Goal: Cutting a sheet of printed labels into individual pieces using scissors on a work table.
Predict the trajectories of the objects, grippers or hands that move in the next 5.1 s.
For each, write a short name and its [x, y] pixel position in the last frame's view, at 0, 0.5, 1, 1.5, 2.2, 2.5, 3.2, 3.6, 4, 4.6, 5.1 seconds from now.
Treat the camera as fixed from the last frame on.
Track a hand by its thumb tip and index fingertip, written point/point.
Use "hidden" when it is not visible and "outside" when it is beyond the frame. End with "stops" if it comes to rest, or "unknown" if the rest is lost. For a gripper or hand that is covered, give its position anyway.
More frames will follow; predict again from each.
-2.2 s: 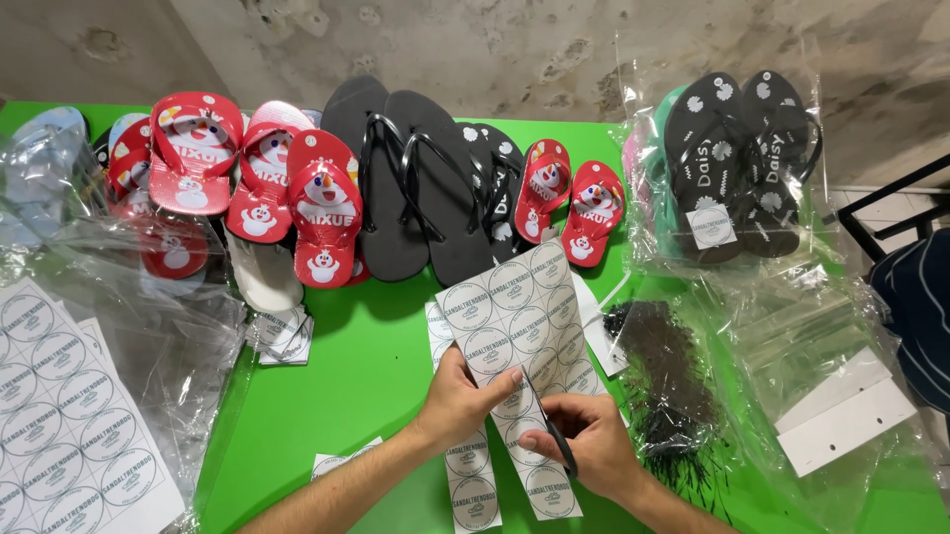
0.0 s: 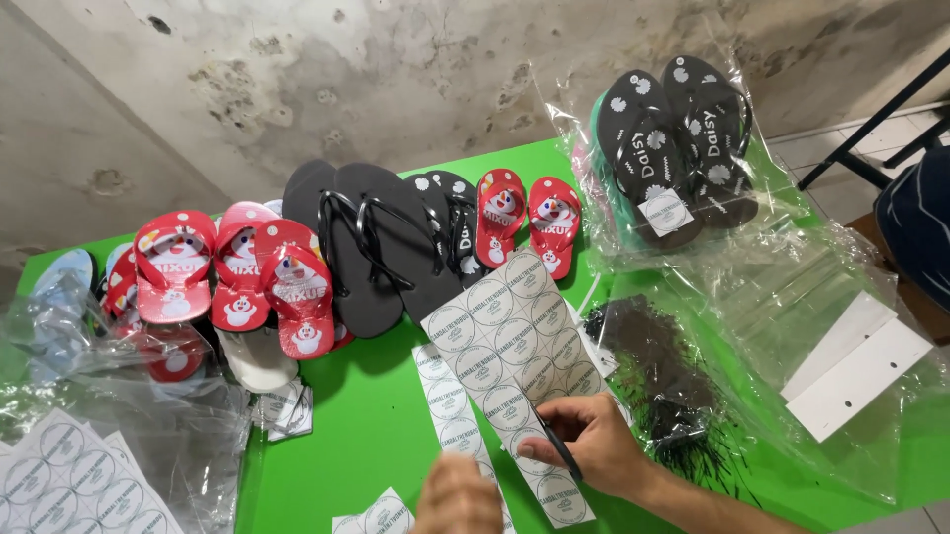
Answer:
left hand: [480, 475]/[485, 493] [476, 375]/[447, 338] [490, 379]/[475, 347] [490, 381]/[474, 354] [498, 385]/[487, 372] [502, 385]/[488, 376] [501, 386]/[491, 366] [502, 388]/[491, 368] [501, 388]/[492, 362] [504, 392]/[495, 367] [497, 385]/[488, 364]
right hand: [520, 454]/[540, 451] [514, 449]/[528, 442] [503, 450]/[517, 446] [505, 455]/[529, 455] [512, 455]/[541, 457] [516, 455]/[543, 458] [516, 456]/[535, 453] stops

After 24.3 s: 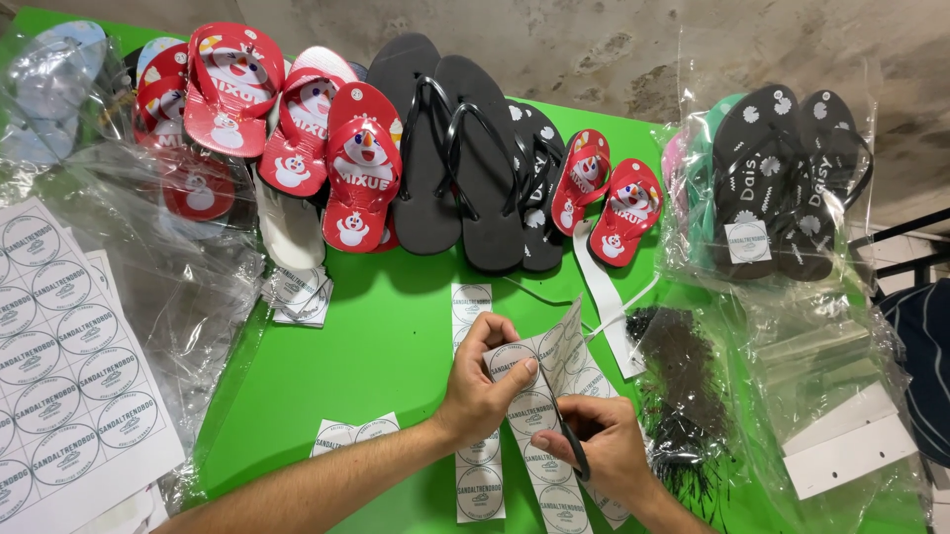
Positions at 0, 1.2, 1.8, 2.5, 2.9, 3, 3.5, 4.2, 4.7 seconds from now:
left hand: [529, 361]/[512, 346] [530, 365]/[514, 350] [532, 366]/[516, 350] [530, 359]/[527, 361] [533, 358]/[520, 369] stops

